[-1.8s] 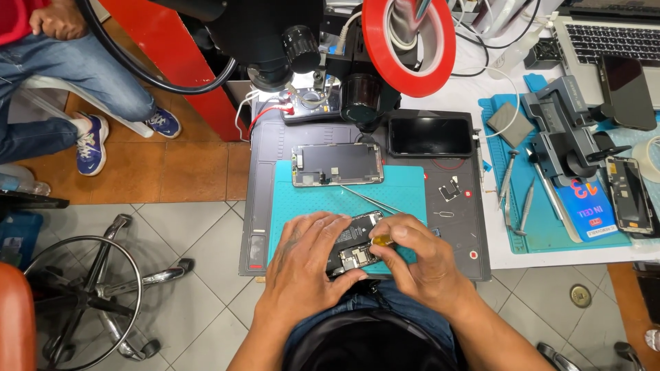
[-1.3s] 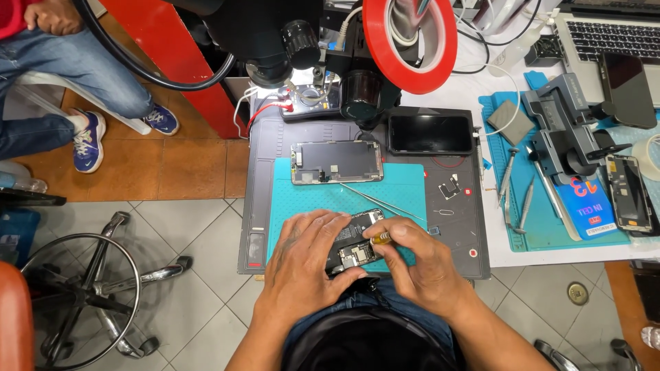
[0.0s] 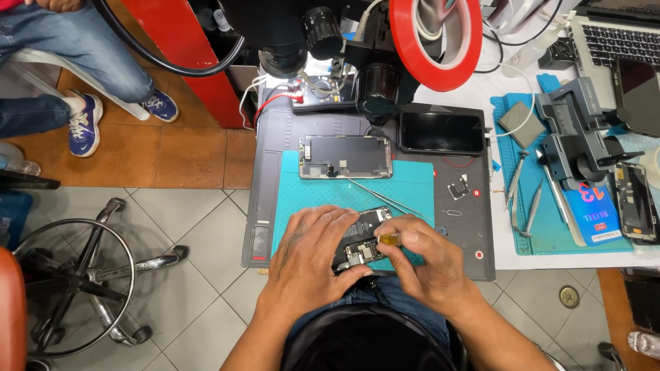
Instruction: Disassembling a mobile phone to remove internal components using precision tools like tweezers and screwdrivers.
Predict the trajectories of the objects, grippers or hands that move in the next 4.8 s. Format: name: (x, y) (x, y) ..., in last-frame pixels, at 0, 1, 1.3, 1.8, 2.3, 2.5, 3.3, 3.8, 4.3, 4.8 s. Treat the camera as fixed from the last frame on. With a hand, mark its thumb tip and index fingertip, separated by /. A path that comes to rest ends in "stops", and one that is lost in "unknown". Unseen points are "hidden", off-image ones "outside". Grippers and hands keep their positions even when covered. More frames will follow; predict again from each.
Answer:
yellow precision screwdriver: (390, 239) (392, 240) (394, 239) (400, 238) (459, 225) (409, 231) (405, 232) (398, 240) (396, 242) (434, 236)
right hand: (384, 246)/(405, 236) (391, 248)/(406, 235) (400, 247)/(406, 231) (398, 246)/(417, 231) (441, 237)/(499, 216) (403, 242)/(433, 222) (402, 243)/(431, 226) (397, 252)/(416, 238) (396, 250)/(416, 242) (421, 242)/(470, 231)

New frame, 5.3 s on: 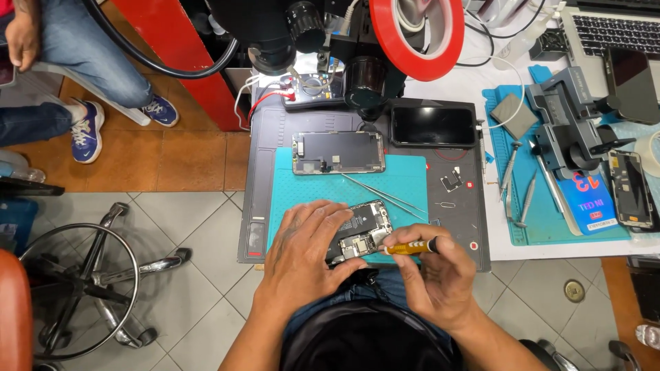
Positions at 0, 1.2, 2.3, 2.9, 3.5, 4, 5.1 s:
yellow precision screwdriver: (406, 248) (390, 232) (385, 225) (386, 225) (393, 238) (412, 236) (385, 253)
left hand: (371, 262)/(350, 214) (370, 264)/(347, 229) stops
right hand: (402, 258)/(442, 241) (378, 251)/(386, 247) (379, 244)/(391, 251) (384, 244)/(386, 248) (380, 244)/(375, 245) (411, 248)/(407, 224) (381, 258)/(398, 252)

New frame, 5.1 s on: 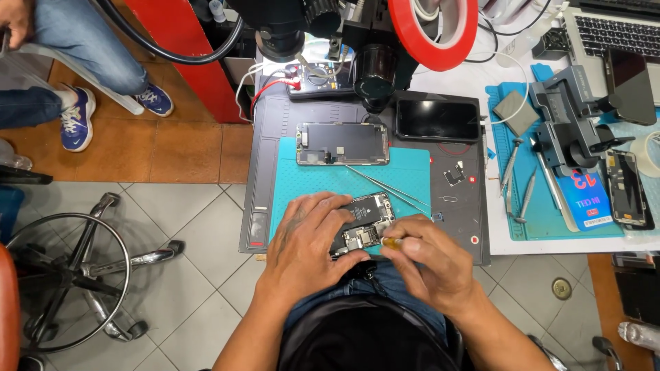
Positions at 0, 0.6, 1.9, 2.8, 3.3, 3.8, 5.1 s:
yellow precision screwdriver: (392, 243) (394, 242) (395, 238) (390, 237) (390, 240) (395, 240) (403, 235)
right hand: (386, 249)/(407, 241) (397, 257)/(406, 240) (395, 249)/(409, 235) (387, 255)/(403, 233) (393, 248)/(400, 240) (386, 247)/(409, 241) (400, 244)/(433, 225)

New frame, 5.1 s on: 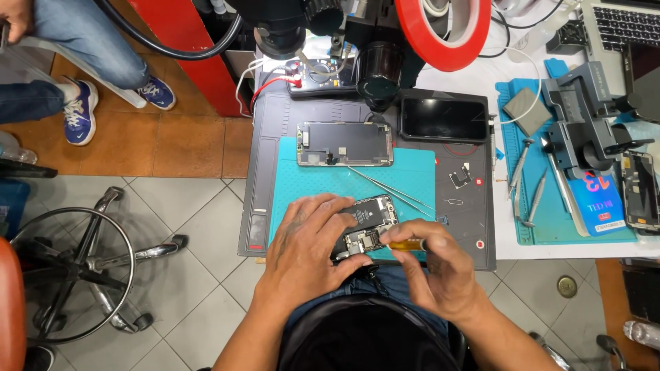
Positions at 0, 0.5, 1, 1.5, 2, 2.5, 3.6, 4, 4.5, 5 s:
opened phone body with battery exposed: (358, 228) (362, 229) (367, 228) (367, 229) (361, 229) (365, 229) (360, 235) (366, 238) (382, 259) (375, 259)
yellow precision screwdriver: (405, 244) (503, 199) (546, 180) (490, 207) (417, 222) (442, 218) (562, 188) (512, 190) stops
left hand: (376, 262)/(352, 225) (377, 261)/(354, 223) (378, 260)/(356, 224) (379, 260)/(355, 224) (380, 261)/(355, 224) (379, 261)/(355, 223) (372, 266)/(343, 210) (397, 270)/(343, 198) (374, 250)/(376, 223) (373, 248)/(373, 222)
right hand: (403, 252)/(437, 238) (480, 207)/(475, 204) (482, 199)/(524, 173) (467, 224)/(466, 206) (405, 233)/(442, 216) (426, 226)/(475, 219) (539, 198)/(544, 174) (500, 228)/(517, 209) (417, 289)/(411, 250) (400, 300)/(406, 271)

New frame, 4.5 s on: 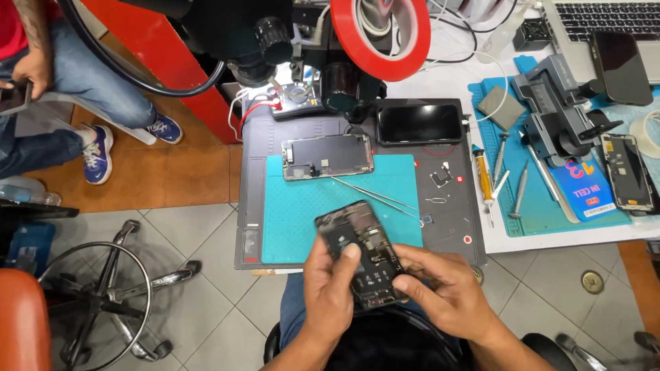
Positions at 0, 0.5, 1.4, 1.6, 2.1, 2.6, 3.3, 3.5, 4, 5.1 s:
opened phone body with battery exposed: (363, 256) (356, 256) (359, 265) (361, 267) (363, 268) (361, 270) (356, 266) (353, 266) (344, 269) (356, 281)
long metal tweezers: (375, 196) (375, 196) (375, 196) (375, 196) (375, 196) (375, 196) (375, 196) (375, 196) (394, 188) (422, 334)
left hand: (353, 247)/(356, 223) (354, 247)/(354, 222) (373, 265)/(352, 227) (376, 268)/(355, 231) (383, 273)/(340, 214) (383, 274)/(342, 216) (377, 270)/(331, 212) (372, 266)/(325, 212) (351, 267)/(318, 215) (377, 290)/(360, 250)
right hand: (398, 282)/(390, 245) (381, 293)/(384, 264) (408, 274)/(401, 266) (401, 273)/(398, 267) (393, 285)/(390, 274) (393, 292)/(399, 266) (394, 277)/(395, 259) (403, 221)/(410, 199) (417, 213)/(401, 193) (396, 322)/(406, 309)

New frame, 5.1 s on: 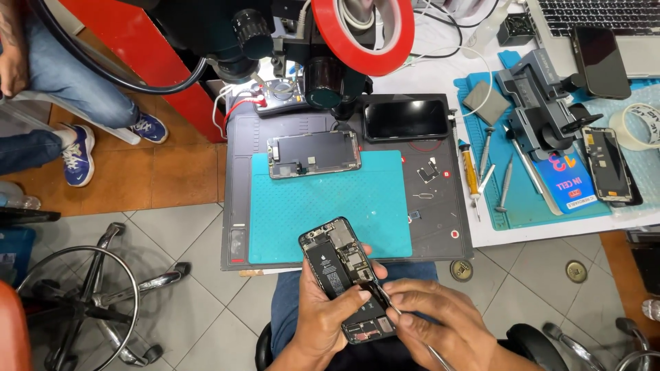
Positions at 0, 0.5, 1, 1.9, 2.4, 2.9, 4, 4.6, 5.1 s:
opened phone body with battery exposed: (348, 280) (352, 281) (344, 281) (349, 280) (351, 280) (344, 274) (343, 269) stops
long metal tweezers: (415, 332) (418, 327) (410, 328) (429, 326) (433, 324) (452, 317) (385, 301) stops
left hand: (369, 288)/(352, 249) (369, 289)/(357, 250) (366, 288)/(353, 251) (360, 287)/(360, 252) (355, 288)/(354, 247) (353, 276)/(342, 243) (345, 278)/(339, 240) stops
right hand: (388, 320)/(398, 308) (395, 320)/(400, 306) (390, 320)/(399, 306) (406, 316)/(407, 306) (394, 308)/(411, 306) (425, 296)/(426, 289) (359, 274)/(375, 249) stops

